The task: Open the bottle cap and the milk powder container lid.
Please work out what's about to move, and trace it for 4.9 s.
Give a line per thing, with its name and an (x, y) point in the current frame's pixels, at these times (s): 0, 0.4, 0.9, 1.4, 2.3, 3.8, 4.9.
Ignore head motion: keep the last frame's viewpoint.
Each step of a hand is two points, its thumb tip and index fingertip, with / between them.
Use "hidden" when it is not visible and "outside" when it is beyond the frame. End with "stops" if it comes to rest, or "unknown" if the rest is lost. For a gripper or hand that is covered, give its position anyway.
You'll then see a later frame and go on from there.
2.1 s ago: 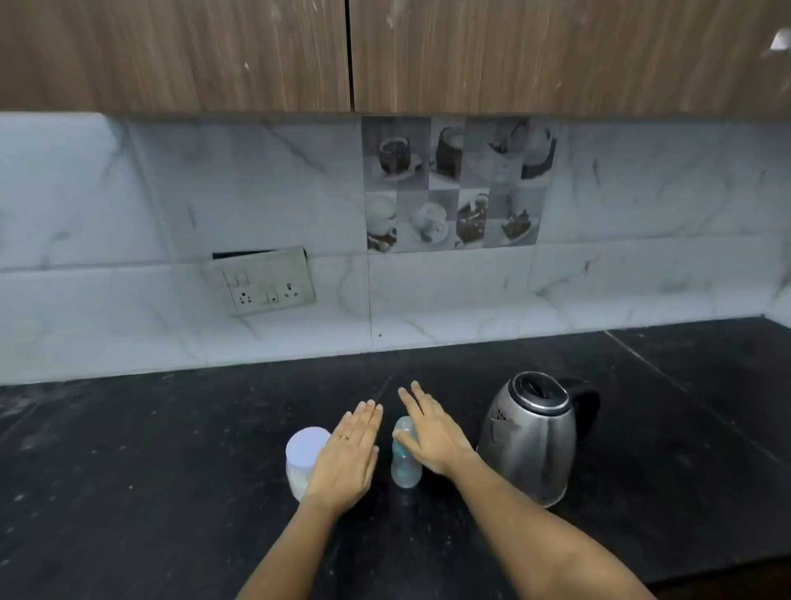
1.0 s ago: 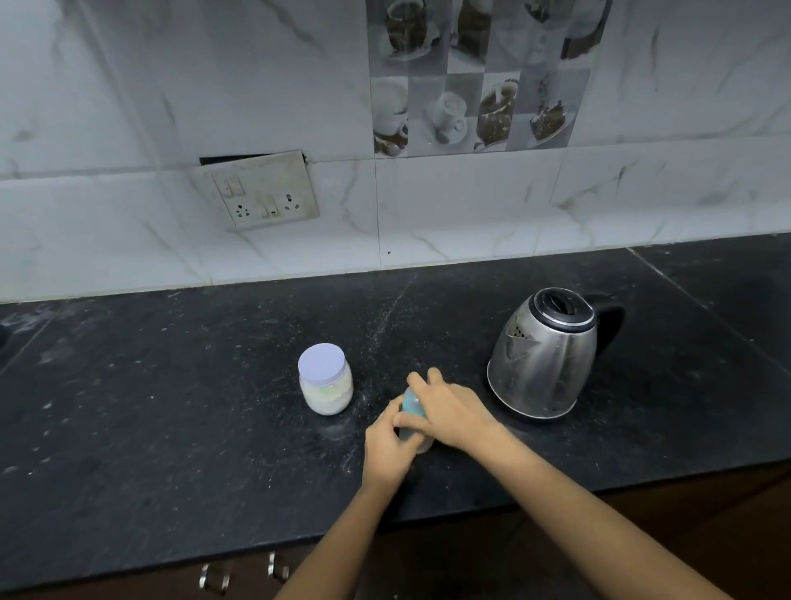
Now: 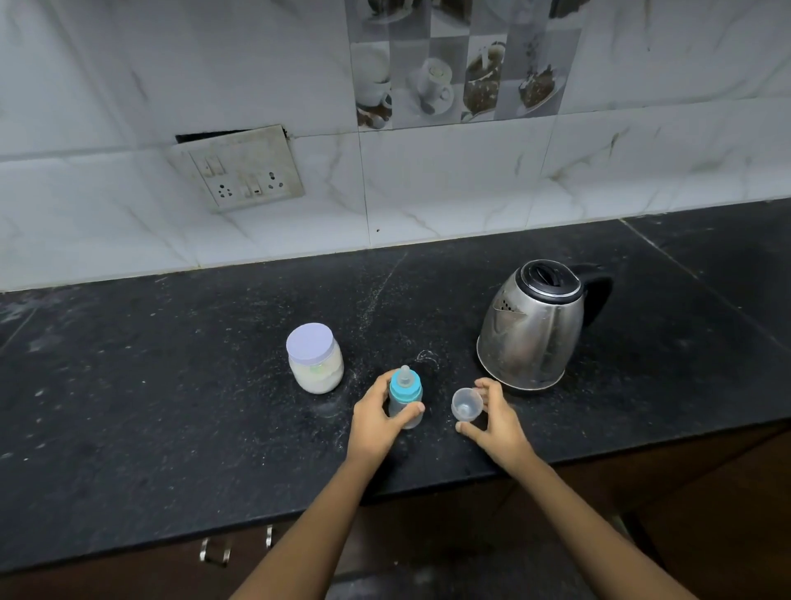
teal ring with nipple: (405, 385) (406, 384) (406, 382) (407, 383) (407, 383) (459, 399) (459, 399)
milk powder jar: (316, 365) (316, 365) (316, 365) (316, 365) (316, 365) (316, 365) (284, 435)
lavender jar lid: (310, 341) (310, 341) (310, 341) (310, 341) (310, 341) (310, 341) (289, 403)
left hand: (423, 406)/(406, 370) (418, 418)/(405, 379) (421, 416)/(406, 379) (419, 417)/(406, 380) (422, 419)/(405, 380) (348, 417)/(314, 392) (322, 443)/(287, 389)
right hand: (454, 430)/(472, 386) (389, 405)/(413, 359) (408, 406)/(402, 374) (394, 402)/(400, 377) (408, 407)/(398, 367) (360, 349)/(354, 322) (265, 422)/(301, 381)

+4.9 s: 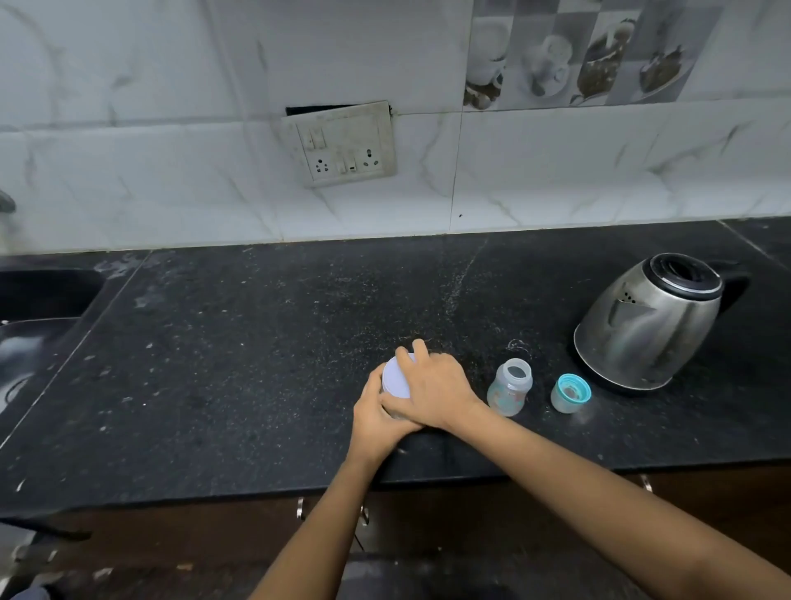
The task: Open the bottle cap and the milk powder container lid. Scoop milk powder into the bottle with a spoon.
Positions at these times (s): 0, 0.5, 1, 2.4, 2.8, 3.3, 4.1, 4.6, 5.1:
milk powder jar: (398, 406) (399, 405) (410, 392) (398, 394) (392, 395) (394, 394) stops
lavender jar lid: (398, 376) (400, 381) (445, 331) (448, 401) stops
mint green scoop: hidden hidden (416, 380) (399, 377) hidden hidden (407, 374) (434, 347) (533, 343)
left hand: (433, 418)/(401, 362) (428, 417)/(404, 370) (429, 421)/(407, 364) (420, 406)/(392, 359) (424, 405)/(389, 359) (423, 404)/(387, 360) (422, 406)/(388, 362) (428, 400)/(372, 348) (520, 384)/(469, 324)
right hand: (380, 391)/(407, 356) (384, 402)/(378, 369) (430, 361)/(451, 313) (407, 359)/(397, 355) (418, 398)/(410, 390) (390, 369)/(388, 372) (426, 360)/(428, 363) (457, 329)/(459, 331) (560, 330)/(561, 334)

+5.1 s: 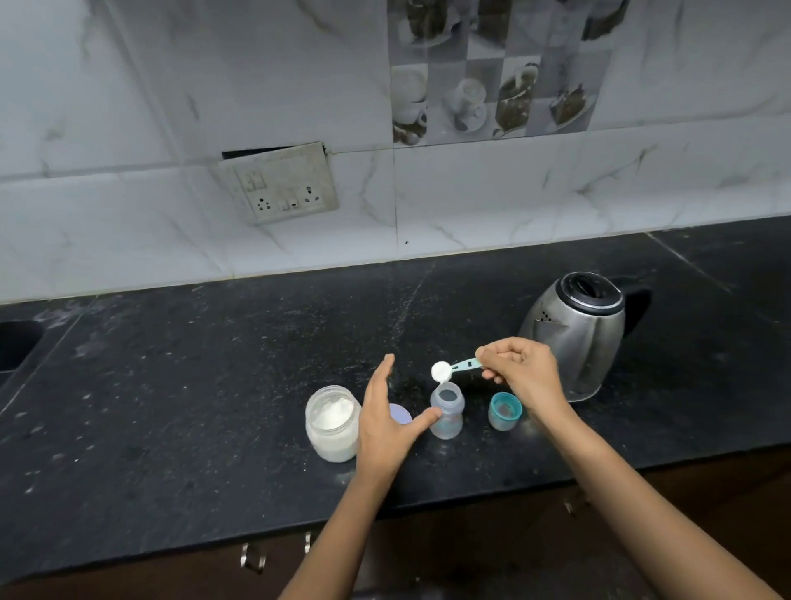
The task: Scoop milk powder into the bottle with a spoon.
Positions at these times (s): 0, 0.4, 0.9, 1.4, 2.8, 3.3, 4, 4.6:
mint green scoop: (455, 367) (465, 382) (459, 388) (453, 392) (452, 393) (452, 394) (453, 392) (457, 368)
left hand: (442, 409)/(392, 354) (467, 428)/(427, 378) (464, 420)/(451, 387) (463, 420)/(455, 387) (463, 420)/(454, 388) (464, 421)/(455, 389) (463, 422)/(454, 388) (466, 426)/(447, 384)
right hand: (478, 353)/(480, 356) (488, 371)/(489, 372) (477, 381)/(477, 381) (466, 389)/(472, 390) (463, 385)/(460, 390) (463, 386)/(461, 393) (466, 379)/(461, 386) (478, 344)/(475, 348)

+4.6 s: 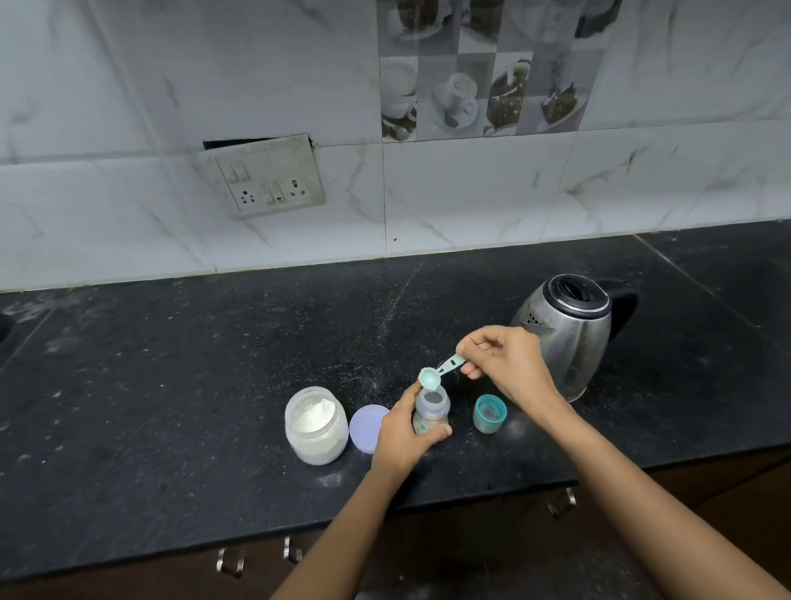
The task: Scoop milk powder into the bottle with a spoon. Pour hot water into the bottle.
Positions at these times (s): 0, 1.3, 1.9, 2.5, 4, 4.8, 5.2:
clear baby bottle: (430, 412) (430, 413) (441, 394) (443, 374) (444, 373) (446, 377) (447, 379)
mint green scoop: (441, 370) (318, 413) stops
steel electric kettle: (564, 334) (564, 334) (556, 339) (537, 338) (547, 318) (558, 306) (562, 300)
left hand: (449, 429)/(431, 386) (449, 437)/(409, 390) (461, 403)/(440, 375) (465, 386)/(441, 359) (466, 387)/(438, 357) (468, 389)/(443, 360) (468, 390)/(446, 362)
right hand: (462, 347)/(459, 351) (499, 310)/(489, 313) (616, 280)/(612, 290) (557, 266)/(567, 281) (509, 266)/(542, 261) (520, 255)/(559, 242) (525, 246)/(563, 234)

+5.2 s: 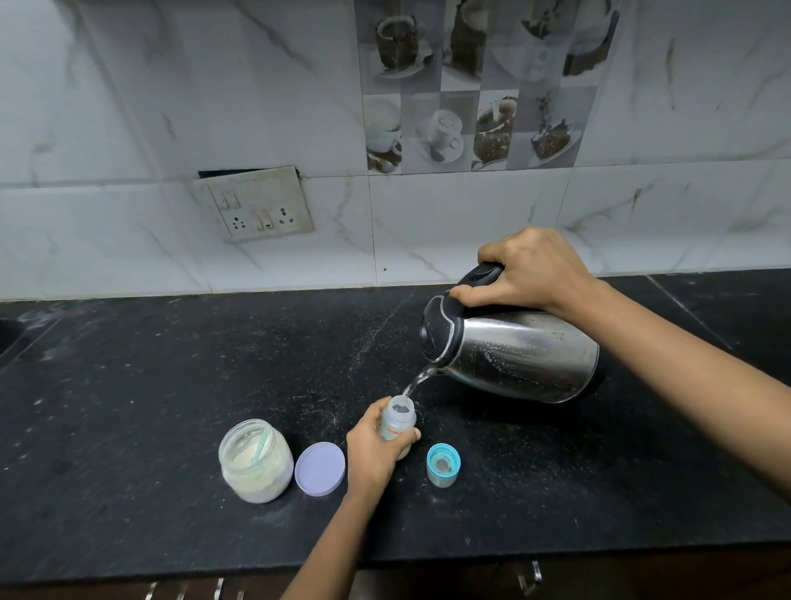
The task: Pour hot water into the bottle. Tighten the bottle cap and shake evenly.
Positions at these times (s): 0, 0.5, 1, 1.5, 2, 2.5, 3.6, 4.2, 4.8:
clear baby bottle: (398, 422) (396, 423) (398, 419) (395, 421) (395, 422) (389, 431) (385, 444) (383, 446) (381, 452)
teal ring with nipple: (444, 461) (444, 461) (444, 461) (444, 461) (444, 461) (444, 461) (443, 460) (446, 457) (390, 428)
steel electric kettle: (513, 348) (513, 352) (504, 356) (493, 371) (486, 386) (498, 385) (514, 387) stops
left hand: (419, 437)/(399, 404) (417, 438)/(396, 407) (419, 434)/(398, 404) (417, 434)/(397, 404) (414, 437)/(397, 406) (409, 444)/(388, 413) (399, 461)/(379, 424) (392, 471)/(369, 429) (390, 464)/(379, 427)
right hand: (458, 289)/(508, 277) (460, 287)/(513, 282) (451, 296)/(504, 286) (443, 311)/(486, 307) (464, 314)/(494, 320) (544, 302)/(557, 339) (429, 476)/(446, 424) (433, 479)/(442, 447) (397, 444)/(374, 417)

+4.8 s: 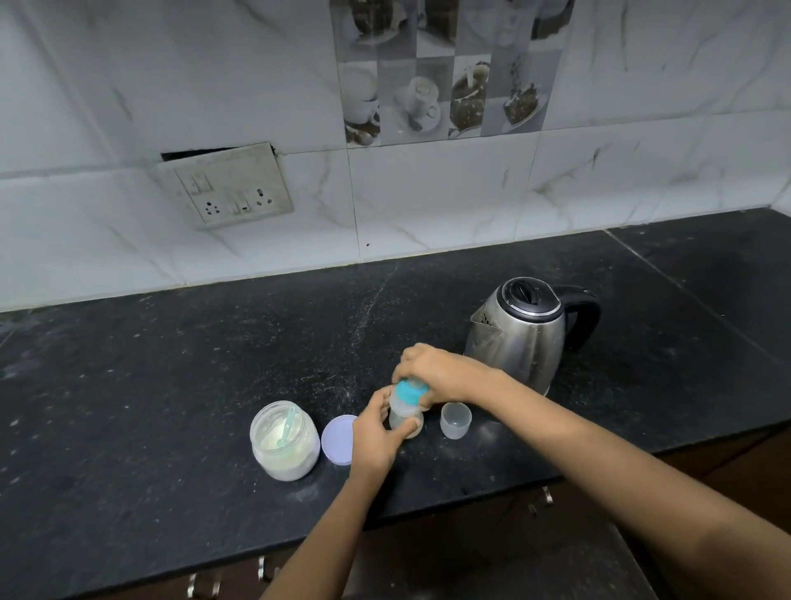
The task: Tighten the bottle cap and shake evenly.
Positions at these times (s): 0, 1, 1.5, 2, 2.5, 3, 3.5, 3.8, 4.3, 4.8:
clear bottle cap: (455, 421) (455, 421) (455, 421) (455, 421) (455, 421) (455, 421) (448, 367) (409, 380) (408, 390) (407, 389)
right hand: (423, 403)/(397, 382) (399, 416)/(441, 407) (400, 409)/(406, 386) (413, 411)/(389, 386) (400, 407)/(405, 376) (430, 427)/(475, 383) (451, 385)/(439, 347) (422, 387)/(390, 370) (415, 401)/(388, 385) (388, 410)/(407, 384)

